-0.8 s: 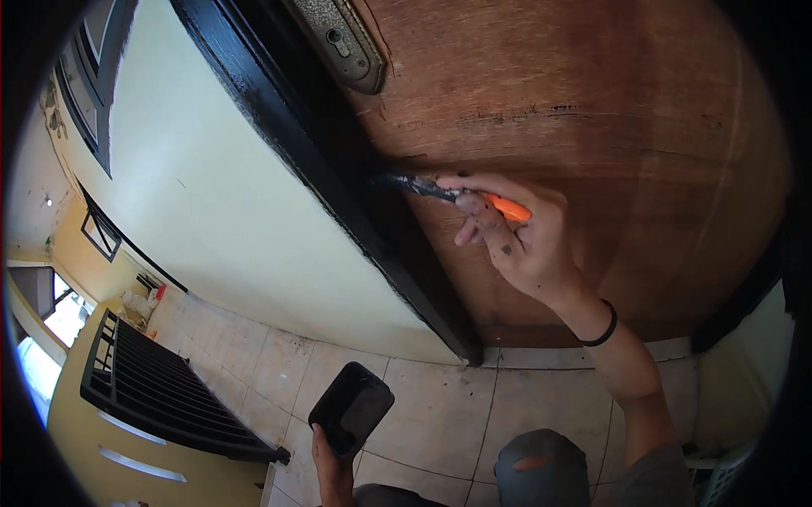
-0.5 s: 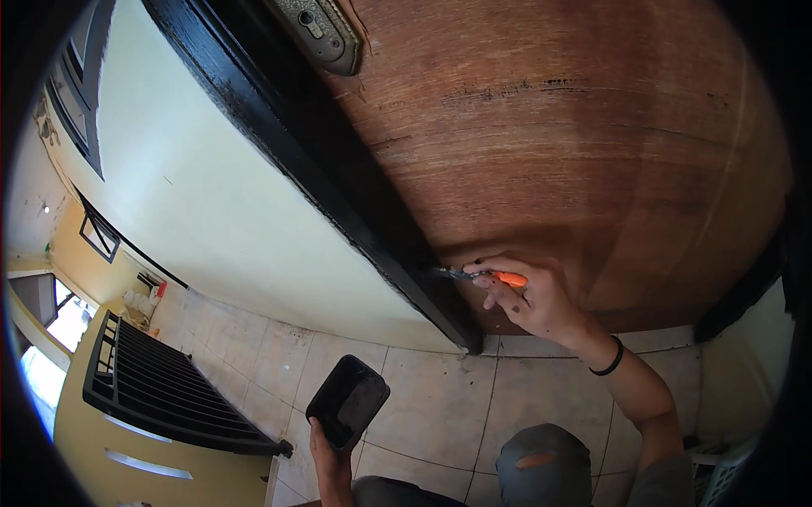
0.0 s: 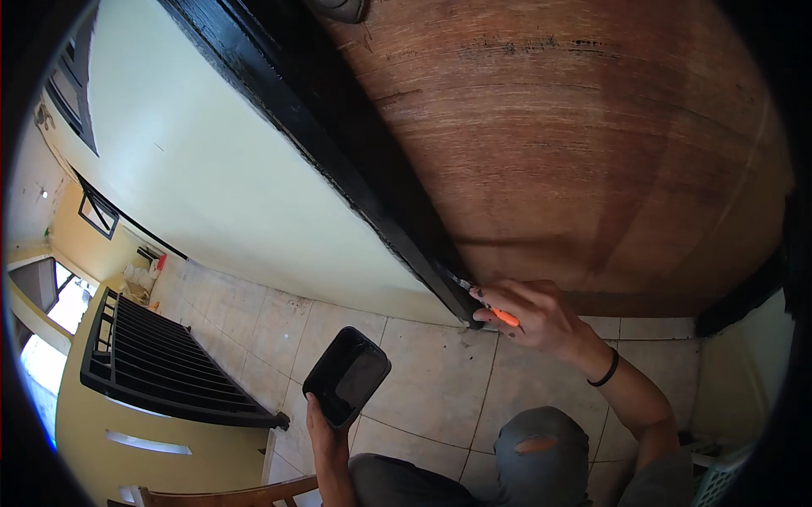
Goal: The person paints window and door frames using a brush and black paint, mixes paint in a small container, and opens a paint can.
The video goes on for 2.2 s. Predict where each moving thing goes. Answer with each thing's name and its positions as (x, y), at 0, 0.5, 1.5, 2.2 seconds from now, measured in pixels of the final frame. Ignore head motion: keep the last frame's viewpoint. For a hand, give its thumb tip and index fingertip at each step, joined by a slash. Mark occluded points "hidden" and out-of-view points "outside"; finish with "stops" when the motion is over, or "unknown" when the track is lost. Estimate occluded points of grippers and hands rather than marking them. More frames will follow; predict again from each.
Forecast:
orange-handled paintbrush: (482, 299) (460, 277) (425, 195) outside
black plastic paint container: (346, 375) (349, 377) (305, 369) (274, 359)
left hand: (305, 394)/(326, 380) (308, 397)/(325, 383) (262, 383)/(284, 370) (227, 375)/(258, 356)
right hand: (476, 314)/(479, 290) (456, 300)/(462, 273) (434, 202)/(437, 176) outside

